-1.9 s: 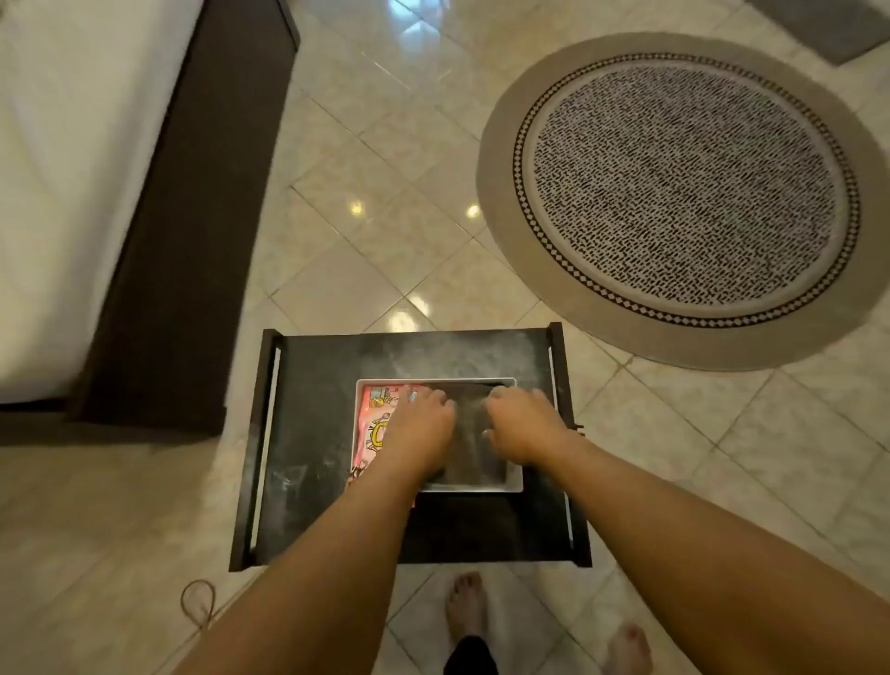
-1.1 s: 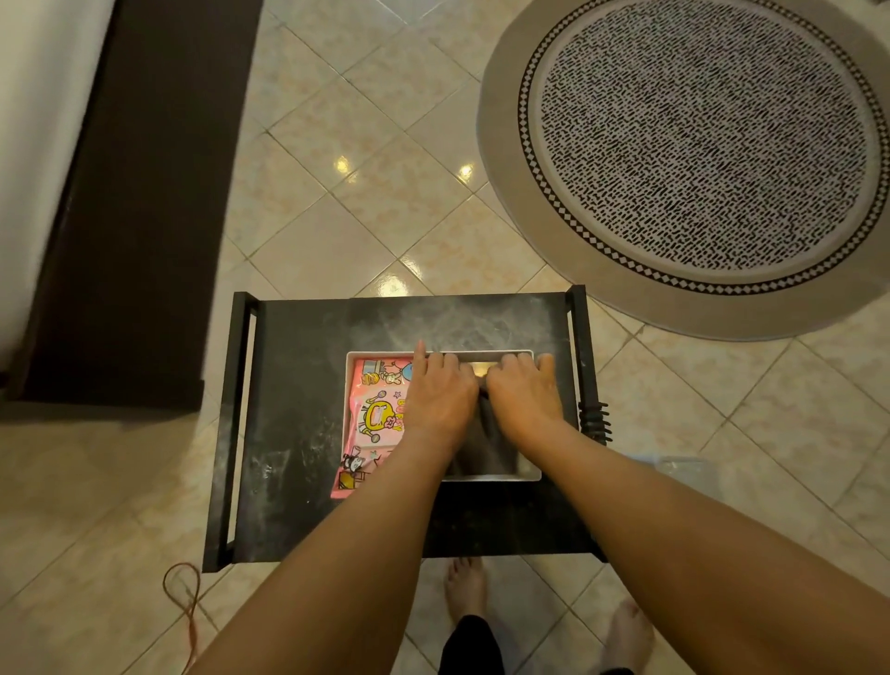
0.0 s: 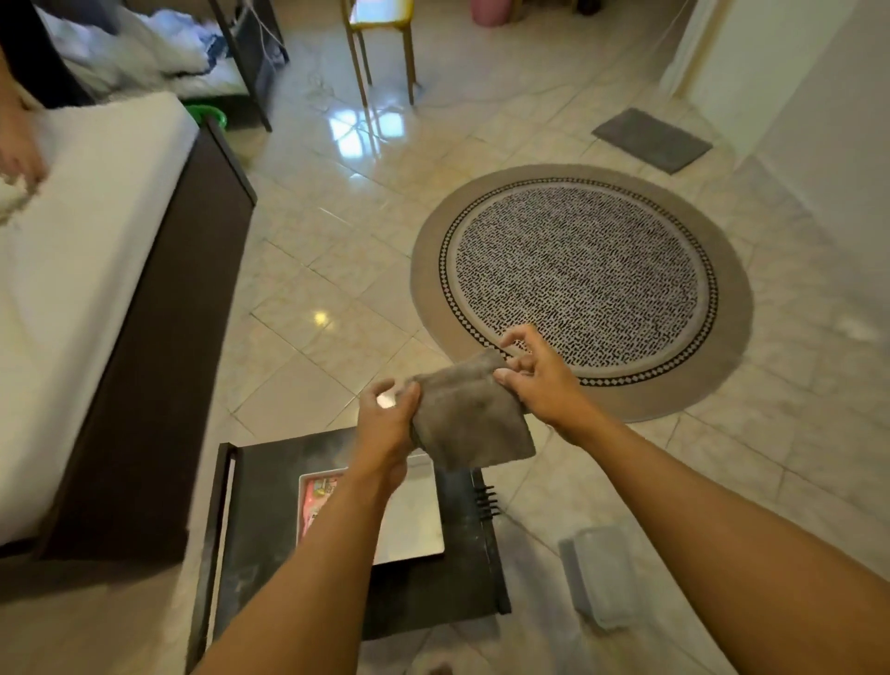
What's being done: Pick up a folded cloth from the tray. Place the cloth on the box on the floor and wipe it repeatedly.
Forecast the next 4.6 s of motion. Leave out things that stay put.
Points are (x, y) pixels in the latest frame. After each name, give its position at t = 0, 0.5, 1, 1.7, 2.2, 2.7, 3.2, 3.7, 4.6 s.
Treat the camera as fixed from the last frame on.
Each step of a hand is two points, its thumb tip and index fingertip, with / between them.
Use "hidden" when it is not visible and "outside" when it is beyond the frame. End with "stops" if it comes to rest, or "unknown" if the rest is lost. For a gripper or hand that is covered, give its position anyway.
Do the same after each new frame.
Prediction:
folded gray cloth: (470, 413) (611, 448) (614, 538) (610, 576) (614, 594) (601, 583) (596, 588) (591, 578) (594, 589)
white lidded plastic box: (609, 576) (609, 576) (609, 576) (609, 576) (609, 576) (595, 580) stops
left hand: (421, 383)/(407, 377) (596, 468)/(567, 401) (599, 552)/(580, 495) (597, 584)/(590, 544) (618, 601)/(611, 558) (623, 589)/(622, 552) (616, 593)/(611, 556) (614, 580)/(612, 547) (614, 589)/(612, 557)
right hand: (496, 373)/(496, 351) (658, 459)/(624, 404) (655, 547)/(622, 508) (637, 572)/(626, 530) (639, 602)/(632, 548) (631, 595)/(622, 542) (624, 588)/(617, 537) stops

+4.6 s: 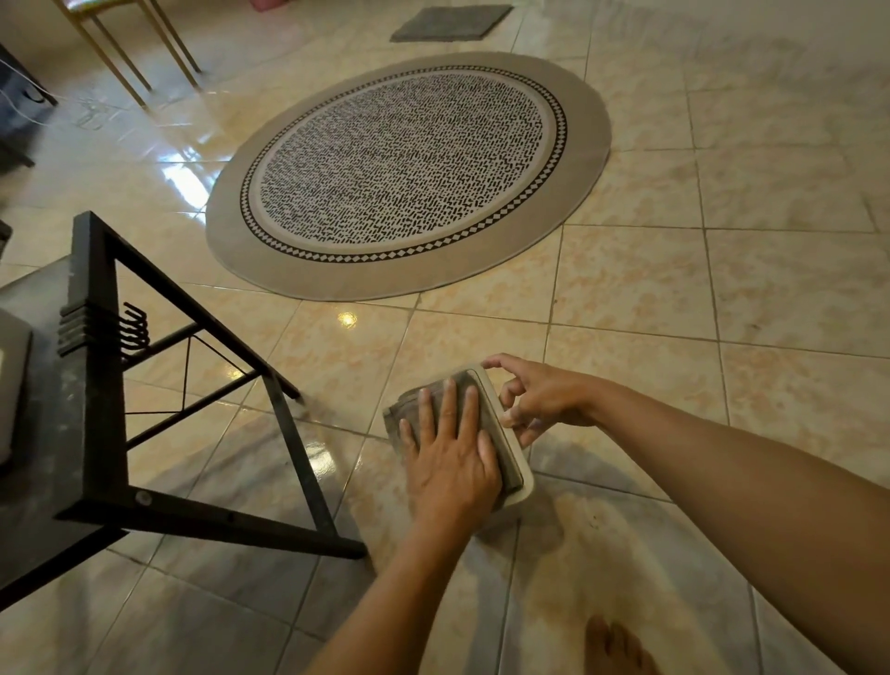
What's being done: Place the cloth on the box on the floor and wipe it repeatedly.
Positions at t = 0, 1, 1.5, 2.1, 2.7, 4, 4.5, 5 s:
folded gray cloth: (453, 445) (445, 428) (454, 437) (435, 424) (441, 448) (456, 469) (443, 468) (456, 475)
left hand: (485, 429)/(464, 380) (474, 405)/(451, 358) (487, 417)/(464, 367) (462, 396)/(441, 354) (478, 427)/(456, 380) (499, 443)/(470, 393) (481, 452)/(445, 399) (501, 458)/(472, 404)

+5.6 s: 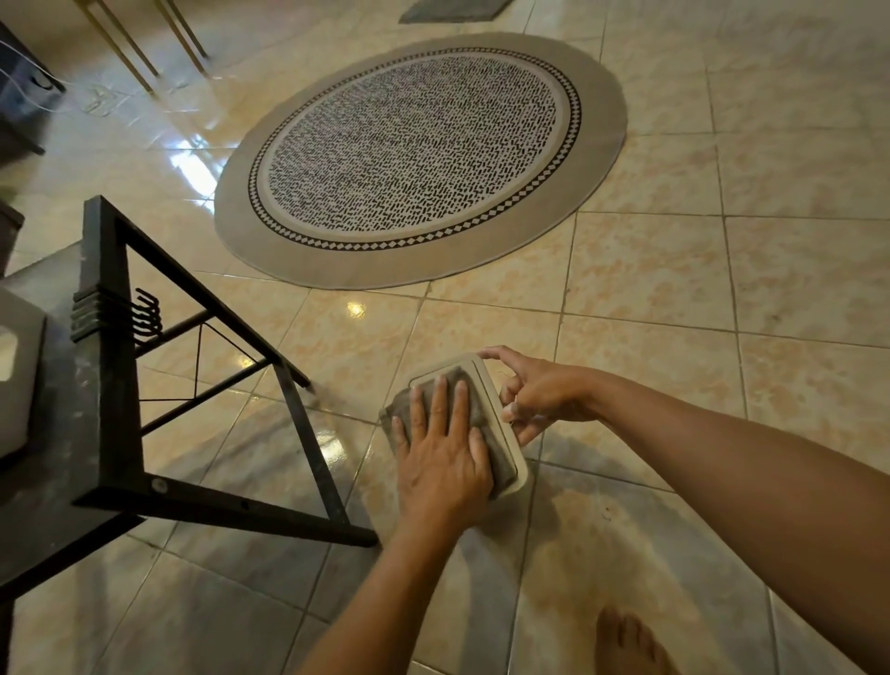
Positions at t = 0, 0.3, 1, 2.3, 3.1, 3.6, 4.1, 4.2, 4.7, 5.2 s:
folded gray cloth: (445, 438) (453, 429) (458, 432) (444, 418) (452, 431) (435, 425) (452, 473) (450, 466) (439, 466) (442, 454)
left hand: (474, 427)/(453, 378) (474, 414)/(454, 363) (488, 426)/(468, 371) (472, 403)/(453, 356) (495, 413)/(468, 362) (468, 403)/(436, 358) (491, 460)/(449, 412) (497, 444)/(455, 399) (475, 448)/(437, 402) (480, 439)/(453, 391)
right hand: (505, 416)/(475, 349) (508, 415)/(476, 351) (511, 423)/(470, 355) (506, 420)/(469, 353) (510, 421)/(468, 356) stops

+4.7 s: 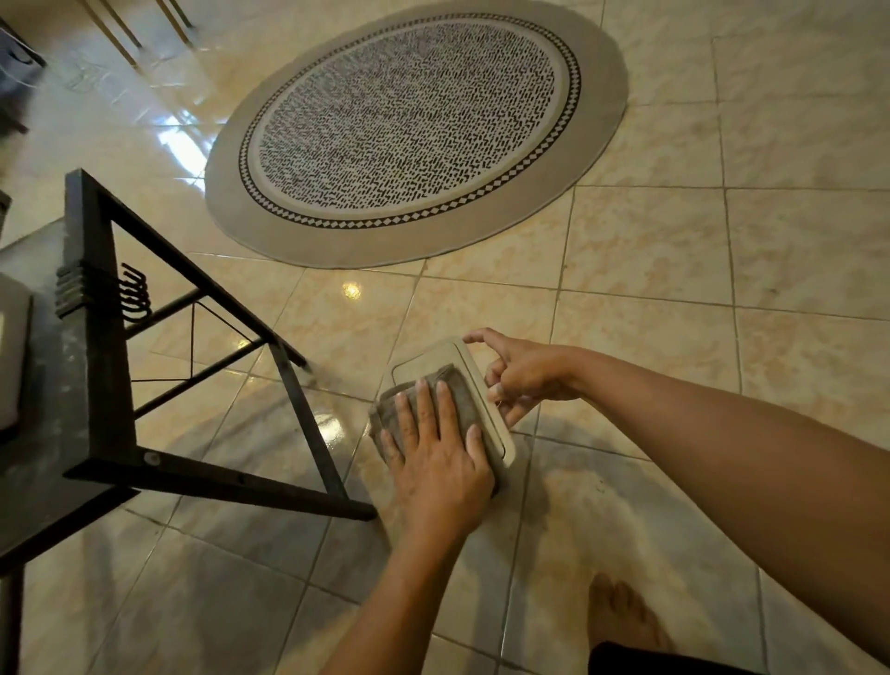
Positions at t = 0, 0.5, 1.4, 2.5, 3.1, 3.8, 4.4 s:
folded gray cloth: (434, 440) (437, 428) (420, 412) (409, 404) (408, 411) (392, 419) (408, 423)
white lidded plastic box: (451, 413) (451, 411) (451, 383) (437, 393) (431, 392) (423, 398) (417, 400)
left hand: (470, 422)/(431, 377) (474, 413)/(448, 366) (460, 435)/(468, 380) (459, 387)/(455, 341) (455, 381)/(433, 336) (426, 391)/(403, 346) (458, 403)/(436, 354)
right hand: (493, 399)/(458, 340) (492, 396)/(459, 335) (496, 305)/(482, 302) (489, 377)/(465, 335) (491, 388)/(464, 340) (487, 388)/(462, 342) (482, 385)/(455, 340)

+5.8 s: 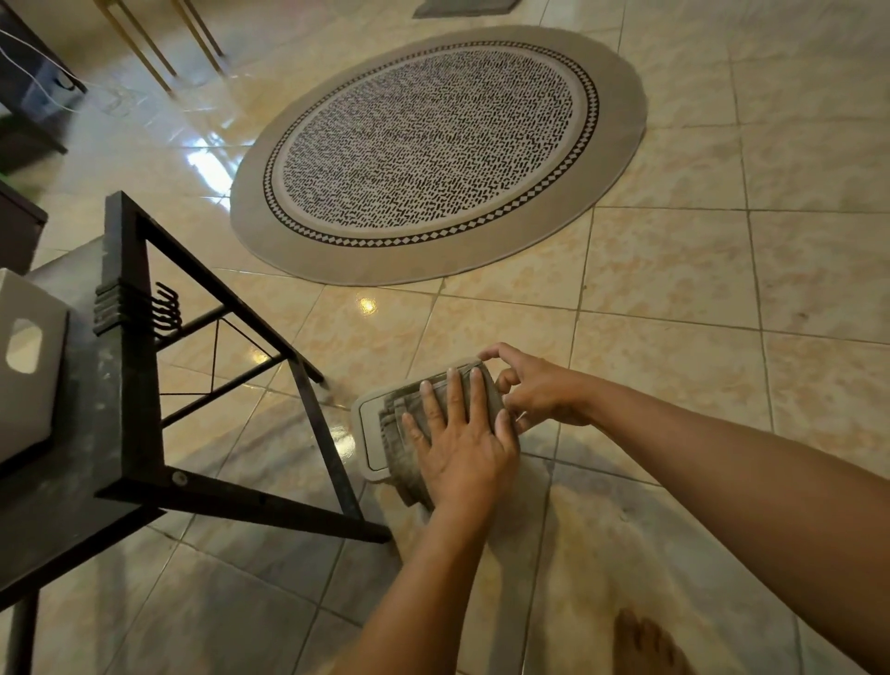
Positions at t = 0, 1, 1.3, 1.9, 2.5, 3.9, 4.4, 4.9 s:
folded gray cloth: (445, 436) (399, 423) (417, 431) (431, 421) (414, 422) (417, 421) (417, 420) (391, 425)
left hand: (504, 408)/(469, 364) (433, 393)/(413, 353) (452, 415)/(435, 369) (470, 409)/(445, 362) (446, 405)/(427, 359) (465, 412)/(467, 365) (470, 415)/(477, 369) (433, 392)/(419, 350)
right hand: (510, 412)/(475, 361) (493, 407)/(471, 361) (492, 406)/(470, 359) (489, 404)/(464, 360) (488, 406)/(464, 356) (491, 401)/(459, 356) (490, 404)/(455, 357) (481, 402)/(460, 341)

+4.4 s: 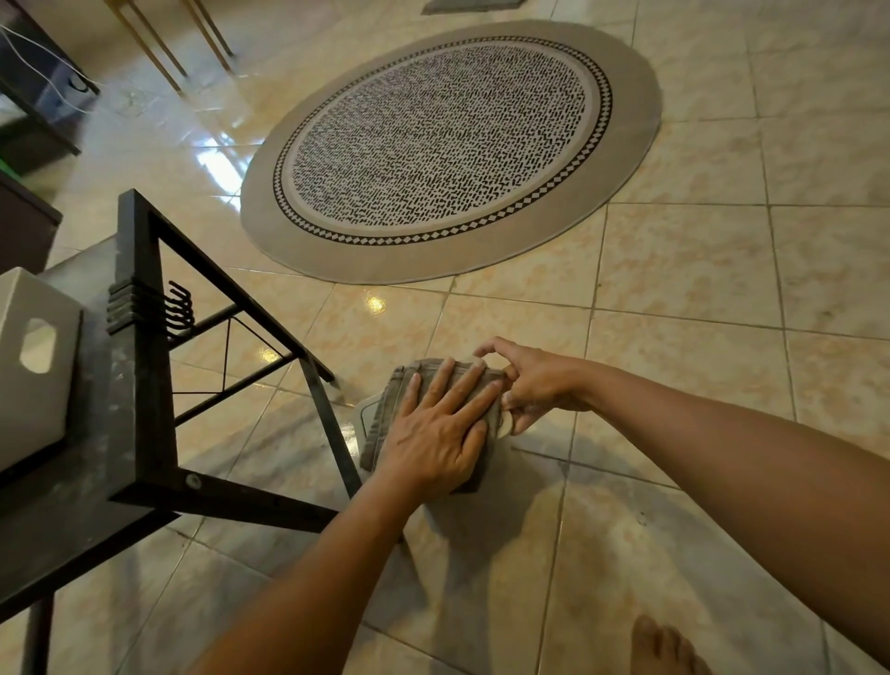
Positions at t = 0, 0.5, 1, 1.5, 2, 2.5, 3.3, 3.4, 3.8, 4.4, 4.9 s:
folded gray cloth: (431, 422) (405, 426) (405, 450) (438, 430) (436, 433) (410, 441) (431, 429) (413, 427) (397, 431) (432, 432) (419, 409)
left hand: (485, 416)/(492, 370) (447, 393)/(432, 350) (440, 415)/(416, 371) (478, 399)/(450, 353) (483, 405)/(449, 359) (453, 422)/(441, 372) (483, 416)/(482, 367) (456, 396)/(449, 352) (433, 394)/(413, 353) (468, 411)/(443, 364) (460, 393)/(457, 346)
right hand: (506, 406)/(470, 357) (496, 403)/(474, 341) (498, 402)/(470, 355) (490, 380)/(468, 360) (490, 380)/(472, 360) (491, 400)/(469, 361) (496, 398)/(471, 362) (492, 400)/(470, 363) (490, 401)/(470, 365) (488, 397)/(470, 362) (491, 369)/(477, 352)

